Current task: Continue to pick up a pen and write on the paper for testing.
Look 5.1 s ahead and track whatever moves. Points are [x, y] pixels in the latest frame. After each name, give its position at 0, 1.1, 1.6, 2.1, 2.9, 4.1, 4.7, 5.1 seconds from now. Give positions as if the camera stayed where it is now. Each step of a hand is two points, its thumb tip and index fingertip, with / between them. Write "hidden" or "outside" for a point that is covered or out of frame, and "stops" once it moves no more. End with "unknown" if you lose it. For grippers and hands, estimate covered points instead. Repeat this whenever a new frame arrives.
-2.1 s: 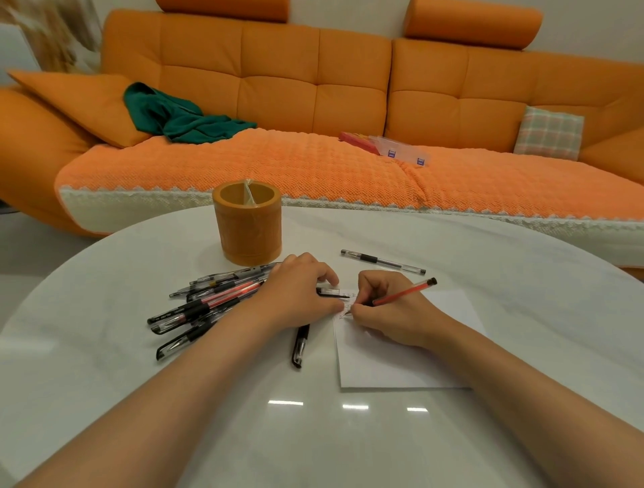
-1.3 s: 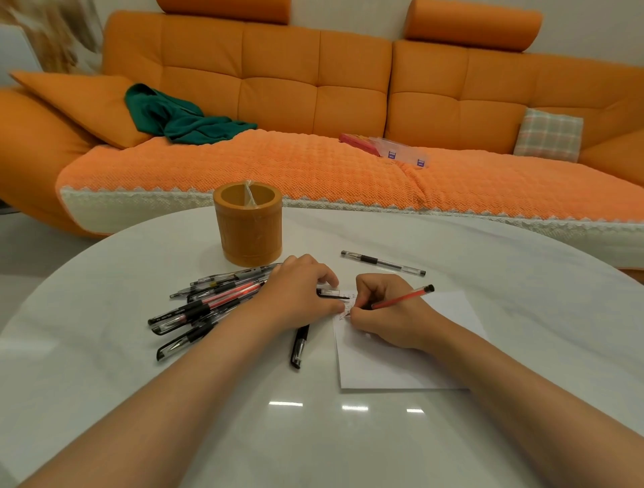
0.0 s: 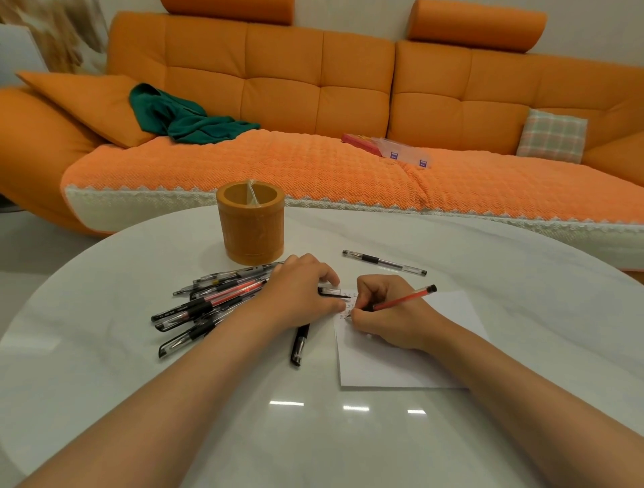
red gel pen: [395, 301] [397, 267] [388, 283] [412, 296] [392, 265] [381, 264] stops
clear gel pen with black grip: [302, 334] [302, 334] [302, 334] [302, 334] [302, 334] [342, 282] [359, 282] [367, 286]
left hand: [348, 299]/[342, 277] [332, 284]/[334, 279] [339, 282]/[342, 277] [366, 277]/[369, 293] [312, 266]/[318, 255] [319, 284]/[322, 279] [335, 282]/[343, 275] [342, 285]/[346, 278]
right hand: [352, 314]/[366, 315] [380, 269]/[371, 257] [369, 280]/[358, 280] [345, 302]/[399, 305] [380, 265]/[375, 260] [375, 273]/[366, 274] [356, 276]/[353, 282] [351, 281]/[356, 295]

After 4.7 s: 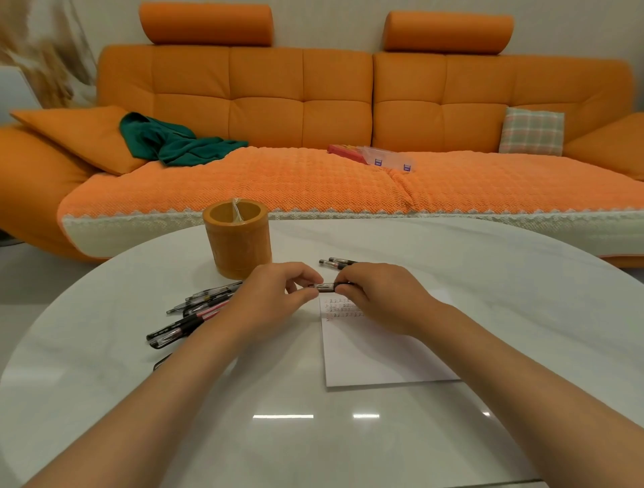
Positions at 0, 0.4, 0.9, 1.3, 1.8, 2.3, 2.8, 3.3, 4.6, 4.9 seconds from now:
clear gel pen with black grip: [336, 287] [344, 290] [358, 283] [357, 285] [380, 291] [377, 299] [377, 303] [378, 302] [375, 289] [365, 270]
left hand: [319, 289]/[325, 281] [325, 291]/[328, 284] [315, 283]/[318, 278] [313, 290]/[314, 282] [333, 307]/[326, 279] [334, 308]/[324, 278] [334, 308]/[324, 278] [334, 309]/[323, 277] [320, 293]/[319, 273] [311, 290]/[315, 285]
right hand: [337, 282]/[337, 288] [333, 286]/[339, 300] [345, 278]/[332, 270] [361, 289]/[338, 267] [347, 308]/[347, 306] [339, 314]/[352, 313] [337, 318]/[351, 317] [340, 317]/[354, 317] [373, 276]/[347, 267] [364, 276]/[358, 264]

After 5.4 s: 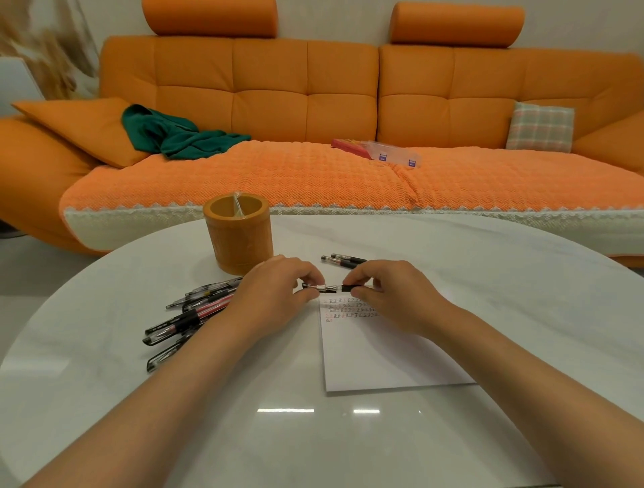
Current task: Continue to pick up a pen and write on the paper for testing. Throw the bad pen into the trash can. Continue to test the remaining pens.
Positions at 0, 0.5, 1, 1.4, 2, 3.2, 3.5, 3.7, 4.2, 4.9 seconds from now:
clear gel pen with black grip: [351, 289] [359, 289] [354, 293] [335, 276] [442, 283] outside outside hidden hidden hidden
clear gel pen with black grip: hidden hidden hidden hidden [238, 337] [238, 337] [238, 337] [238, 337] [238, 337] [245, 326]
left hand: [321, 285]/[327, 278] [348, 286]/[348, 288] [339, 291]/[338, 293] [304, 261]/[310, 263] [415, 295]/[414, 263] outside outside [536, 320]/[528, 307] [281, 305]/[279, 305] [270, 298]/[268, 305]
right hand: [353, 289]/[342, 287] [327, 305]/[372, 304] [326, 303]/[353, 296] [357, 282]/[345, 275] [473, 282]/[452, 282] outside outside [570, 311]/[554, 318] [295, 312]/[285, 304] [297, 299]/[292, 300]

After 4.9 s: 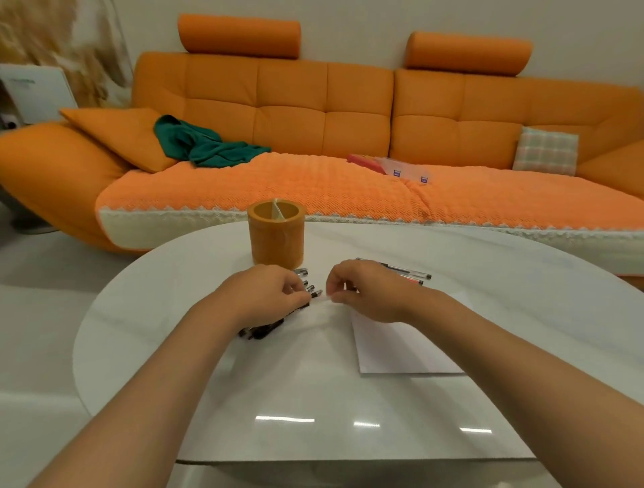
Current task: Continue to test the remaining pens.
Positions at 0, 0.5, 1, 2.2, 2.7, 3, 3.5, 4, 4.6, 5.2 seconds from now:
clear gel pen with black grip: [287, 315] [369, 288] [379, 286] [410, 274] [404, 298] [406, 296] [408, 298] stops
left hand: [311, 291]/[307, 297] [362, 289]/[360, 280] [367, 283]/[365, 279] [363, 300]/[359, 287] stops
right hand: [332, 293]/[328, 294] [370, 293]/[357, 289] [365, 285]/[365, 287] [379, 283]/[370, 275] [369, 311]/[378, 310] [369, 308]/[382, 309] [372, 308]/[386, 309] [371, 311]/[384, 312] stops

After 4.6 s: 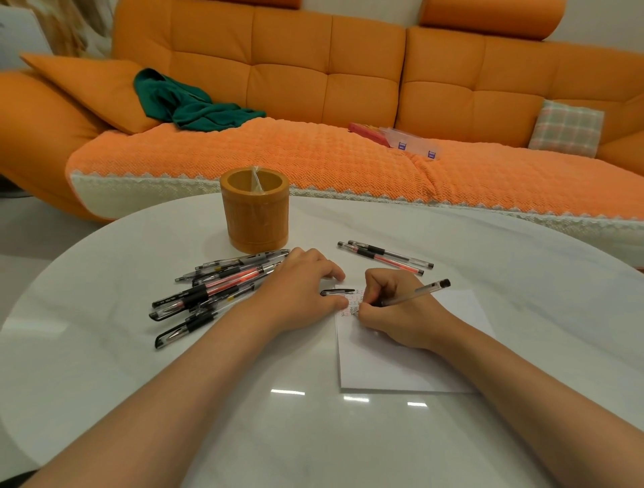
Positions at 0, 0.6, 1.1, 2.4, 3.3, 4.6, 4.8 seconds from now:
clear gel pen with black grip: [406, 297] [406, 297] [409, 280] [382, 294] [375, 285] [366, 261] [366, 261]
left hand: [351, 295]/[348, 271] [352, 295]/[348, 271] [351, 292]/[346, 275] [372, 290]/[375, 299] [363, 280]/[366, 289] [265, 314]/[255, 311] [264, 303]/[263, 300]
right hand: [360, 308]/[376, 309] [361, 309]/[375, 308] [385, 270]/[366, 264] [345, 302]/[408, 301] [343, 294]/[373, 293] [288, 303]/[266, 294] [291, 297]/[280, 295]

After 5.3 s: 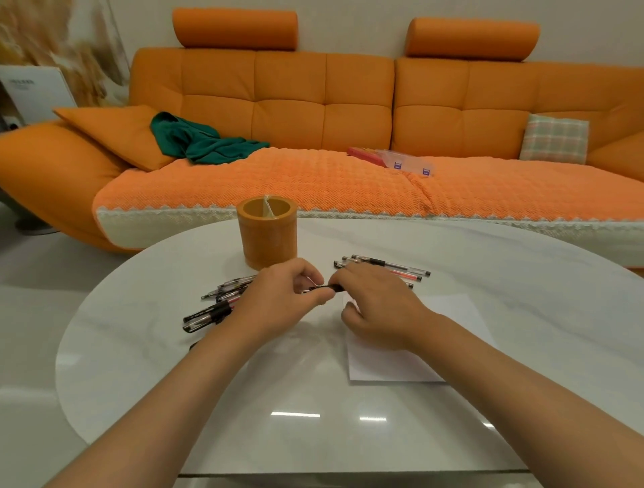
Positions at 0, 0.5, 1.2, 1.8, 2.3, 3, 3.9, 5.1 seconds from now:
black retractable pen: [334, 288] [367, 317] [412, 266] [403, 292] [404, 295] [403, 299] [406, 298] [401, 277]
left hand: [333, 289]/[325, 285] [342, 297]/[350, 295] [357, 310]/[360, 297] [355, 304]/[355, 299] [362, 307]/[357, 296] [361, 306]/[355, 296] [362, 307]/[355, 296] [348, 291]/[350, 289]
right hand: [345, 302]/[333, 294] [349, 326]/[387, 321] [401, 245]/[375, 267] [368, 308]/[377, 307] [364, 309]/[380, 309] [365, 314]/[382, 312] [365, 312]/[382, 312] [387, 271]/[371, 269]

